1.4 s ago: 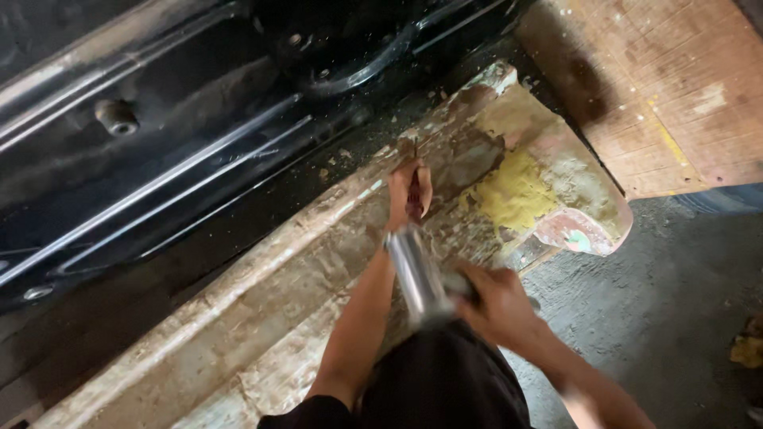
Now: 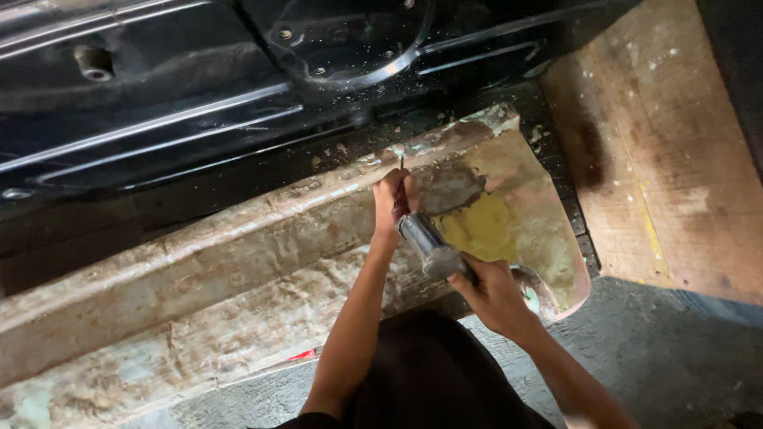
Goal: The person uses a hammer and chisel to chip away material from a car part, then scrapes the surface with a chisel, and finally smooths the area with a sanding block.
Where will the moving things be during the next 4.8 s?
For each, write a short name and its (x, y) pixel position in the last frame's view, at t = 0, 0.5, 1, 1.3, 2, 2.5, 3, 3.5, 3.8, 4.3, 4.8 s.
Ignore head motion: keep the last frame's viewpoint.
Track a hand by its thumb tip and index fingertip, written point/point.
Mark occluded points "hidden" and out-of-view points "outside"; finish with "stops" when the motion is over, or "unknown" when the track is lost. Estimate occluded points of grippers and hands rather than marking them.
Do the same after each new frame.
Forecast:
steel-headed hammer: (434, 250) (439, 229) (447, 252) (454, 250) (457, 304) (455, 263) (462, 252) (473, 289) (478, 225) (473, 231) (466, 243)
left hand: (411, 186)/(408, 179) (410, 179)/(407, 182) (407, 192)/(408, 191) (410, 181)/(410, 181) (406, 181)/(408, 186) (410, 184)/(408, 176) (410, 174)/(414, 183) (409, 167)/(412, 178) (384, 176)/(388, 173) (408, 178)/(410, 187) (421, 181)/(416, 185)
right hand: (449, 275)/(453, 255) (456, 244)/(459, 223) (471, 274)/(469, 251) (474, 275)/(465, 258) (477, 303)/(470, 277) (482, 282)/(477, 249) (483, 275)/(474, 248) (481, 277)/(481, 259) (496, 243)/(486, 227) (489, 253)/(485, 252) (480, 264)/(471, 242)

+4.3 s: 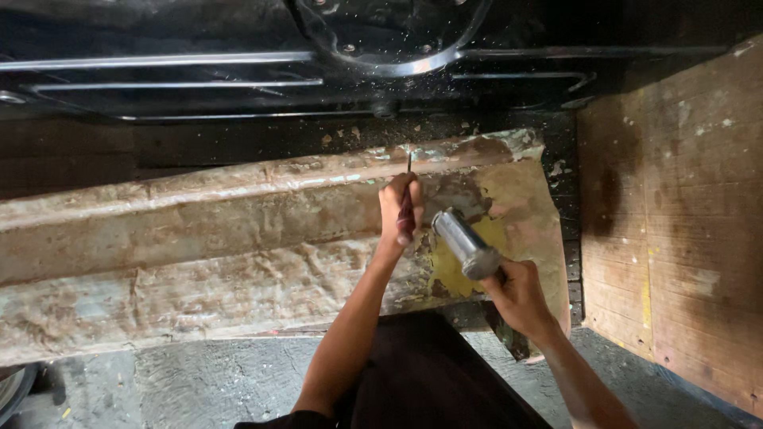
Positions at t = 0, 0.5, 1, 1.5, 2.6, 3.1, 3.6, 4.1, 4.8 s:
steel-headed hammer: (469, 248) (457, 259) (433, 228) (464, 250) (450, 237) (424, 229) (448, 252) stops
red-handled chisel: (407, 206) (417, 198) (411, 180) (408, 205) (399, 184) (411, 169) (406, 205) (420, 195) (414, 198)
left hand: (417, 179)/(417, 188) (429, 185)/(424, 188) (412, 171)/(417, 171) (418, 182)/(419, 179) (412, 169)/(409, 161) (421, 163)/(422, 164) (420, 184)/(419, 182) (428, 180)/(428, 176) (425, 182)/(422, 184)
right hand: (478, 274)/(474, 272) (465, 284)/(463, 259) (452, 269)/(463, 264) (472, 277)/(475, 280) (455, 265)/(459, 252) (446, 263)/(457, 250) (460, 276)/(465, 260) (460, 285)/(462, 261) (463, 284)/(459, 262)

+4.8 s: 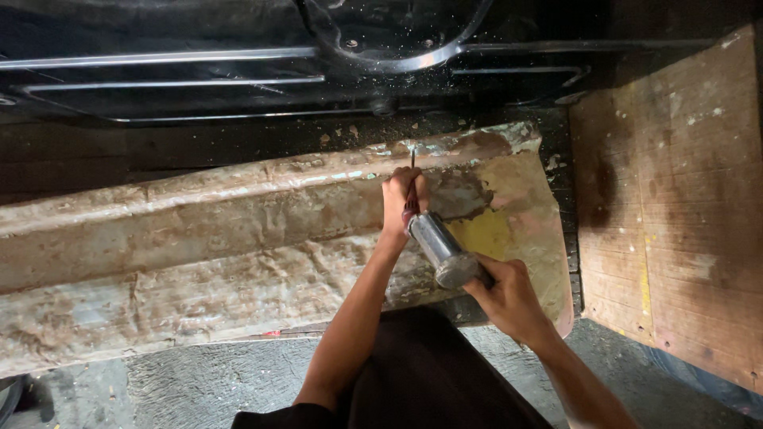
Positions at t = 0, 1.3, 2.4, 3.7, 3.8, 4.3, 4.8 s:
steel-headed hammer: (446, 253) (434, 262) (435, 308) (430, 239) (443, 238) (448, 255) (430, 240)
red-handled chisel: (411, 197) (413, 194) (412, 194) (407, 184) (400, 180) (410, 201) (415, 180)
left hand: (421, 180)/(419, 183) (421, 176)/(422, 175) (419, 169)/(420, 183) (406, 167)/(411, 170) (398, 150)/(406, 169) (421, 183)/(418, 181) (421, 168)/(423, 174)
right hand: (463, 279)/(458, 258) (448, 285)/(451, 265) (457, 322)/(463, 296) (450, 269)/(464, 253) (455, 259)/(466, 250) (462, 282)/(460, 262) (448, 273)/(455, 260)

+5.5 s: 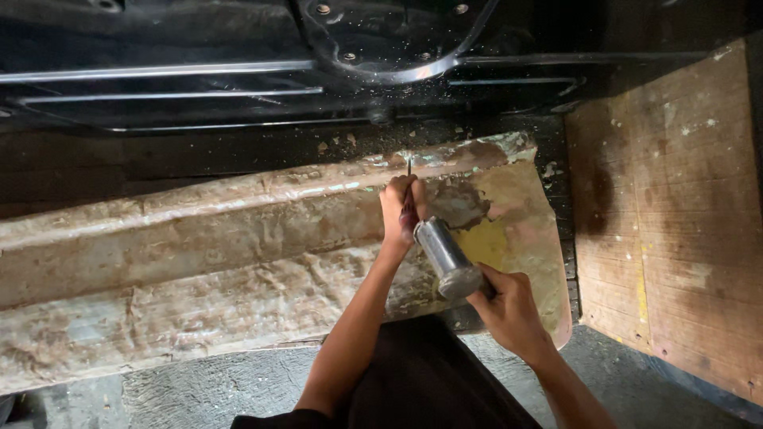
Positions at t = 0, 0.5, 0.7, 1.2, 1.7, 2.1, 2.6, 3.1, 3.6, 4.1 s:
steel-headed hammer: (449, 261) (434, 308) (449, 234) (469, 246) (462, 308) (452, 239) (466, 251) (463, 255) (457, 259) (468, 342)
right hand: (464, 289)/(464, 272) (440, 301)/(462, 290) (454, 256)/(469, 267) (474, 275)/(482, 297) (478, 327)/(476, 305) (464, 267)/(466, 260) (476, 279)/(484, 293) (471, 283)/(475, 293) (466, 287)/(467, 289) (466, 330)/(468, 311)

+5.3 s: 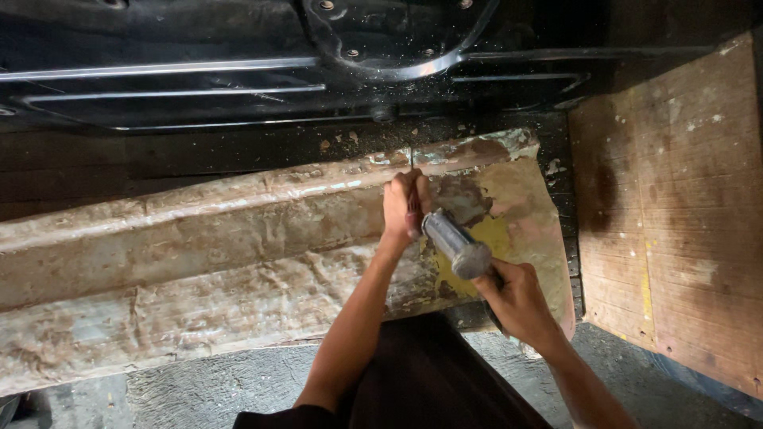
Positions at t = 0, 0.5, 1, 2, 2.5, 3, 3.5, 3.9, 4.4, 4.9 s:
steel-headed hammer: (460, 247) (454, 272) (453, 260) (478, 319) (473, 234) (473, 236) (466, 245) (460, 253) (435, 232) (457, 260)
red-handled chisel: (412, 203) (415, 203) (417, 198) (424, 197) (399, 215) (408, 212) (410, 209) (413, 210) (396, 188) (414, 209)
left hand: (421, 180)/(421, 180) (421, 185)/(422, 180) (425, 186)/(426, 179) (430, 171)/(427, 179) (405, 189)/(407, 190) (420, 190)/(416, 199) (419, 186)/(418, 189) (423, 189)/(420, 193) (412, 170)/(412, 179) (424, 199)/(416, 207)
right hand: (472, 276)/(475, 278) (472, 295)/(468, 273) (469, 286)/(464, 272) (479, 326)/(483, 286) (481, 264)/(487, 283) (479, 261)/(484, 286) (477, 272)/(476, 277) (474, 279)/(469, 279) (455, 261)/(465, 263) (465, 287)/(467, 285)

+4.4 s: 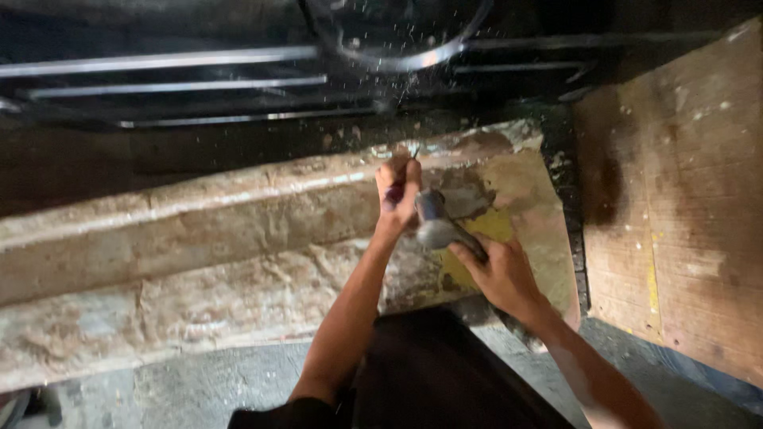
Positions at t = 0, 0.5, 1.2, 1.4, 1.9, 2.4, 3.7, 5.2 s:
steel-headed hammer: (439, 226) (461, 254) (440, 237) (477, 232) (460, 257) (455, 222) (447, 336) (457, 291)
red-handled chisel: (399, 182) (417, 204) (407, 193) (397, 196) (406, 203) (386, 187) (411, 194) (414, 196)
left hand: (415, 164)/(415, 173) (427, 193)/(419, 202) (413, 171)/(416, 175) (403, 173)/(406, 169) (415, 182)/(414, 187) (402, 169)/(402, 174) (418, 172)/(420, 172) (423, 170)/(421, 174)
right hand: (459, 255)/(469, 258) (469, 282)/(471, 279) (463, 263)/(476, 266) (478, 259)/(488, 275) (468, 284)/(472, 286) (463, 251)/(466, 258) (454, 327)/(457, 309) (470, 305)/(463, 287)

